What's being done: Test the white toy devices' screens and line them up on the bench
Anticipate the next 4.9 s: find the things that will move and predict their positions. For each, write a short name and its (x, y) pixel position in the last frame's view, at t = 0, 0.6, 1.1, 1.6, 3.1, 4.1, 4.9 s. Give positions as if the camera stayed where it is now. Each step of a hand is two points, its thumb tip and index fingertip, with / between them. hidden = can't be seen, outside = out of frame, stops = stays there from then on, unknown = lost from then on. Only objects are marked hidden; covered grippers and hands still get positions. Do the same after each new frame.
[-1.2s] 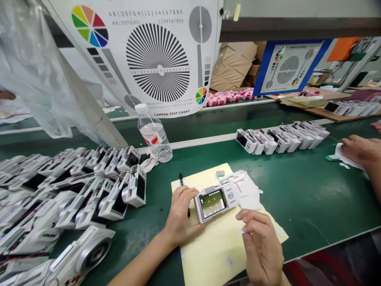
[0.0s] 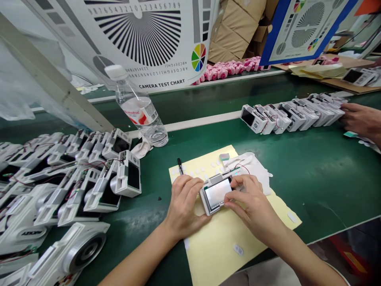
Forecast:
white toy camera: (220, 193) (221, 192) (216, 183) (222, 194) (240, 213) stops
small white adhesive pad: hidden (222, 201) (214, 188) (217, 205) (234, 227) (235, 230) (231, 227)
left hand: (210, 203)/(207, 185) (210, 203)/(208, 185) (207, 196)/(194, 177) (207, 214)/(197, 180) (222, 226)/(214, 197) (222, 230)/(215, 202) (222, 242)/(207, 205)
right hand: (228, 198)/(227, 203) (233, 195)/(232, 199) (251, 182)/(250, 173) (260, 185)/(249, 172) (279, 203)/(247, 192) (274, 199)/(245, 193) (268, 222)/(246, 182)

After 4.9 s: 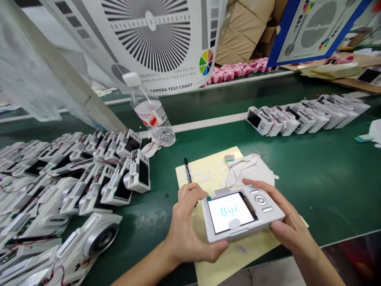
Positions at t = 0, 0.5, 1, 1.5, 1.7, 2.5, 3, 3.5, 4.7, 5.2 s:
white toy camera: (241, 211) (238, 210) (233, 213) (235, 214) (232, 211) (242, 220) (241, 220) (249, 223) (230, 218) (229, 217)
small white adhesive pad: (235, 224) (232, 217) (238, 224) (237, 226) (235, 222) hidden hidden hidden hidden hidden
small white adhesive pad: hidden hidden hidden hidden hidden hidden hidden (231, 179) (233, 209) (225, 203)
left hand: (226, 237)/(212, 203) (224, 223)/(210, 206) (233, 238)/(220, 202) (229, 231)/(221, 202) (228, 230)/(219, 198) (230, 241)/(225, 203) (228, 238)/(226, 201) (227, 244)/(227, 211) (213, 213)/(216, 218) (214, 215)/(215, 219)
right hand: (271, 221)/(250, 183) (267, 220)/(255, 192) (245, 222)/(239, 221) (249, 219)/(239, 226) (249, 222)/(232, 216) (242, 217)/(233, 198) (247, 229)/(228, 202) (241, 187)/(229, 183) (246, 204)/(236, 213) (232, 193)/(235, 206)

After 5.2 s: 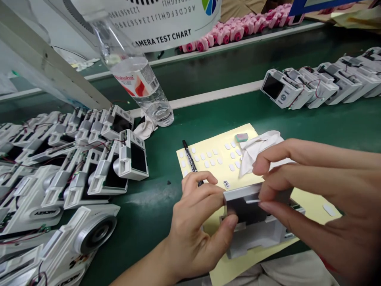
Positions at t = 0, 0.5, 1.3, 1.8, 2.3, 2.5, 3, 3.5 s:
white toy camera: (259, 221) (259, 215) (244, 193) (232, 182) (237, 190) (239, 189) (236, 186) (236, 187)
small white adhesive pad: (252, 202) (247, 196) hidden hidden hidden hidden hidden hidden
left hand: (232, 213)/(234, 218) (229, 212)/(234, 214) (240, 215)/(229, 182) (241, 210)/(221, 178) (255, 245)/(232, 189) (257, 239)/(233, 184) (252, 229)/(230, 182) (254, 228)/(232, 183)
right hand: (266, 188)/(272, 208) (260, 184)/(257, 185) (251, 167)/(244, 168) (302, 203)/(300, 179) (321, 219)/(299, 168) (309, 206)/(292, 163) (298, 195)/(284, 158) (297, 195)/(281, 158)

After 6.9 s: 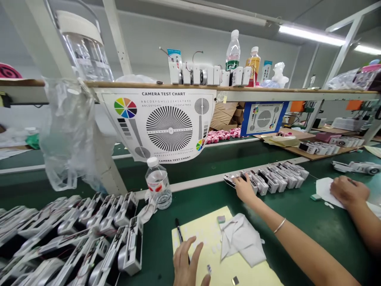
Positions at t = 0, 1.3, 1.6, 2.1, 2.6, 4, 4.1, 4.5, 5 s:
white toy camera: (233, 181) (206, 249) (203, 248) (206, 261) (212, 259) (221, 276) (222, 278) (226, 277) (227, 278)
small black memory card: (235, 280) (234, 281) (226, 245) hidden hidden hidden hidden hidden hidden
left hand: (204, 264)/(203, 244) (198, 266)/(196, 245) (199, 266)/(190, 241) (202, 281)/(190, 242) (208, 274)/(201, 249) outside/(202, 250) outside/(201, 250) outside/(204, 253) outside/(204, 251)
right hand: (230, 182)/(229, 178) (244, 279)/outside (226, 251)/(235, 238) (228, 248)/(238, 238) (231, 244)/(221, 225) (239, 239)/(222, 234) (240, 242)/(224, 242) (243, 232)/(228, 241) (243, 233)/(229, 241)

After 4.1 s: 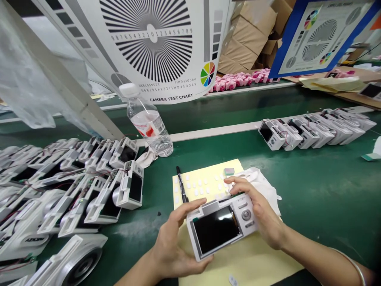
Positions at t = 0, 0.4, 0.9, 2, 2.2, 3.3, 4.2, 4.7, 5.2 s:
white toy camera: (221, 226) (227, 223) (228, 224) (229, 229) (229, 229) (228, 238) (216, 221) (211, 229) (217, 231)
left hand: (208, 250)/(196, 202) (214, 251)/(201, 206) (217, 258)/(200, 204) (216, 249)/(202, 208) (214, 242)/(201, 207) outside/(201, 218) (211, 233)/(201, 197) (212, 232)/(199, 203) (214, 236)/(200, 204)
right hand: (254, 203)/(229, 198) (259, 190)/(235, 196) (261, 192)/(235, 197) (258, 197)/(238, 202) (255, 198)/(238, 201) (238, 186)/(229, 199) (239, 203)/(226, 201) (233, 243)/(215, 210) unknown

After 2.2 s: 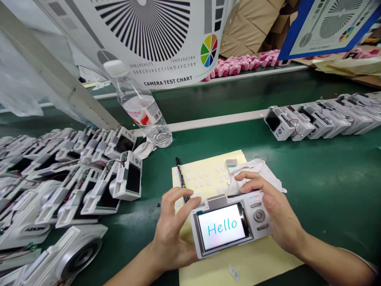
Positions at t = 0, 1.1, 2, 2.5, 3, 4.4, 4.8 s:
white toy camera: (231, 225) (230, 233) (216, 216) (211, 224) (218, 225) (216, 211) (214, 211)
left hand: (214, 236)/(200, 201) outside/(200, 213) (211, 228)/(200, 190) (213, 226)/(198, 196) (214, 230)/(199, 197) (210, 238)/(190, 190) (209, 239)/(183, 195)
right hand: (261, 193)/(241, 195) (241, 178)/(231, 192) (242, 198)/(227, 194) (235, 242)/(216, 204) unknown

